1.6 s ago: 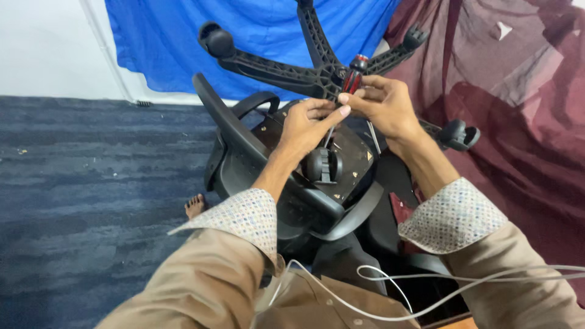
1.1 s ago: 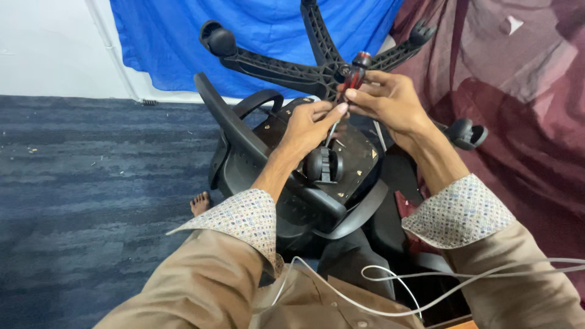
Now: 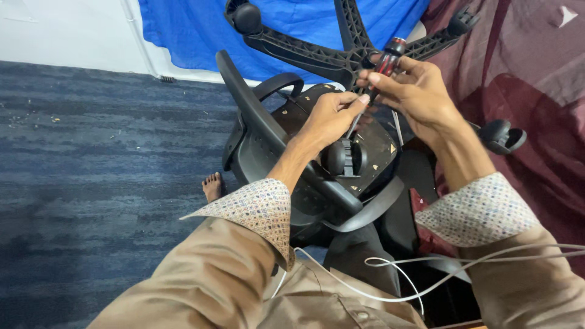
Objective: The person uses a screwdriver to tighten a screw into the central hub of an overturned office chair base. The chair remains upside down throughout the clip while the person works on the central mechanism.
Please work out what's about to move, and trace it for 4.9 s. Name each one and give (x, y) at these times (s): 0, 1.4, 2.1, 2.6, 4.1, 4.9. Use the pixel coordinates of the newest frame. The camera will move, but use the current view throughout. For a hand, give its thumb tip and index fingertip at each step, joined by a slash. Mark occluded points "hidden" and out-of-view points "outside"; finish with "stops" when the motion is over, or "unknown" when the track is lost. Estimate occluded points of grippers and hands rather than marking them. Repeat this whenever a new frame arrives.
left hand: (372, 100)/(375, 110) (370, 101)/(368, 98) (367, 96)/(373, 102) (367, 94)/(372, 99) (374, 102)/(363, 90) (364, 95)/(365, 97)

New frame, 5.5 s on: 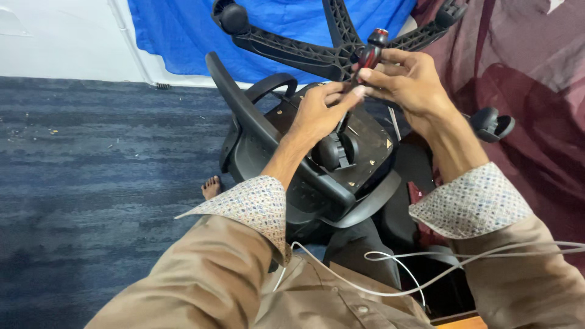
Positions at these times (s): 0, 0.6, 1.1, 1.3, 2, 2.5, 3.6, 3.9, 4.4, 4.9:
left hand: (360, 94)/(358, 90) (361, 97)/(355, 100) (359, 95)/(363, 101) (364, 100)/(353, 96) (360, 95)/(359, 103) (356, 94)/(356, 101) (353, 87)/(358, 104) (357, 92)/(355, 91) (356, 96)/(353, 96) (358, 97)/(351, 96)
right hand: (368, 73)/(366, 60) (366, 74)/(367, 57) (367, 74)/(366, 59) (353, 71)/(368, 65) (370, 67)/(367, 57) (363, 67)/(367, 52) (365, 66)/(363, 50) (352, 67)/(371, 55) (352, 67)/(369, 60) (352, 73)/(366, 61)

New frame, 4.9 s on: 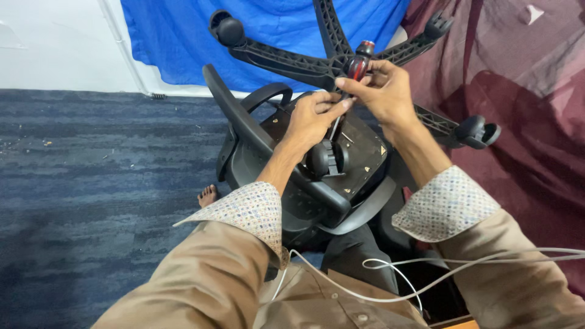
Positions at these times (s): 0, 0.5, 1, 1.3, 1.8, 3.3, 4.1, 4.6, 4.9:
right hand: (342, 80)/(356, 68) (343, 82)/(356, 70) (341, 84)/(352, 75) (353, 75)/(348, 68) (339, 81)/(349, 67) (343, 80)/(357, 70) (349, 78)/(352, 67) (349, 80)/(352, 67) (353, 70)/(354, 64)

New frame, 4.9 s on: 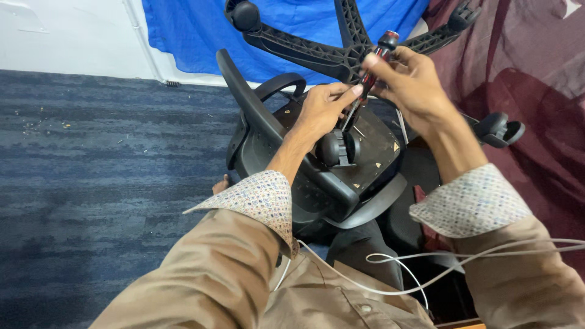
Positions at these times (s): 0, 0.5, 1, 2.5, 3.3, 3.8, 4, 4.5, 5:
right hand: (371, 61)/(372, 56) (377, 64)/(373, 56) (378, 68)/(374, 52) (369, 65)/(369, 51) (377, 64)/(373, 51) (379, 65)/(376, 51) (370, 69)/(376, 54) stops

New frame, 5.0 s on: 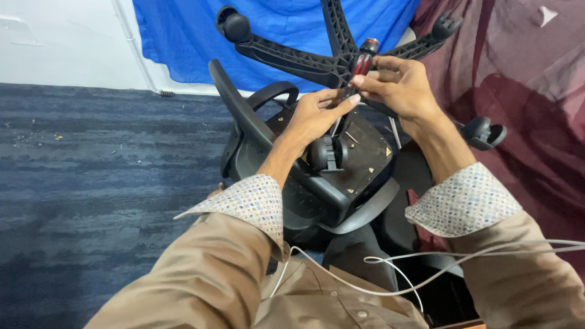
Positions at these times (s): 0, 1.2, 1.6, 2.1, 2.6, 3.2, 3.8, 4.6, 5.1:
red and black screwdriver: (356, 82) (372, 70) (355, 77) (346, 75) (351, 76) (354, 73) (349, 72) (357, 74) (355, 76)
left hand: (354, 102)/(349, 98) (350, 92)/(353, 94) (353, 98)/(346, 93) (352, 91)/(353, 95) (352, 92)/(351, 93) (349, 90)/(354, 103) (348, 92)/(349, 93) stops
right hand: (358, 79)/(361, 65) (375, 58)/(374, 49) (345, 78)/(358, 61) (341, 74)/(348, 64) (339, 70)/(352, 55) (354, 68)/(352, 53) (353, 61)/(350, 50) (345, 68)/(359, 57) (341, 70)/(358, 60)

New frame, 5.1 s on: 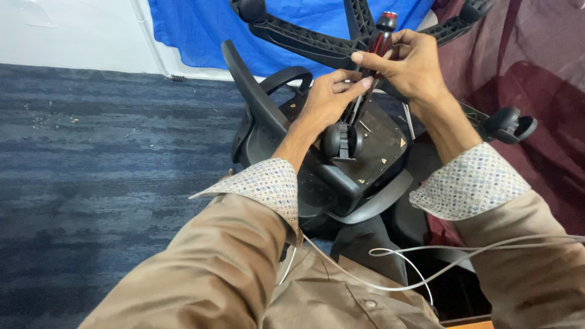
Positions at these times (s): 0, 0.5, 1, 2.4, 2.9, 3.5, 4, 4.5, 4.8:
left hand: (366, 84)/(362, 82) (368, 84)/(365, 81) (368, 81)/(369, 81) (366, 79)/(360, 75) (367, 88)/(358, 84) (368, 84)/(360, 82) (364, 85)/(359, 82) (364, 85)/(359, 83) (359, 78)/(359, 99)
right hand: (359, 55)/(377, 45) (362, 57)/(378, 46) (360, 57)/(375, 47) (356, 60)/(366, 43) (358, 57)/(370, 52) (354, 59)/(373, 51) (365, 61)/(375, 46) (357, 58)/(372, 47) (360, 61)/(362, 46)

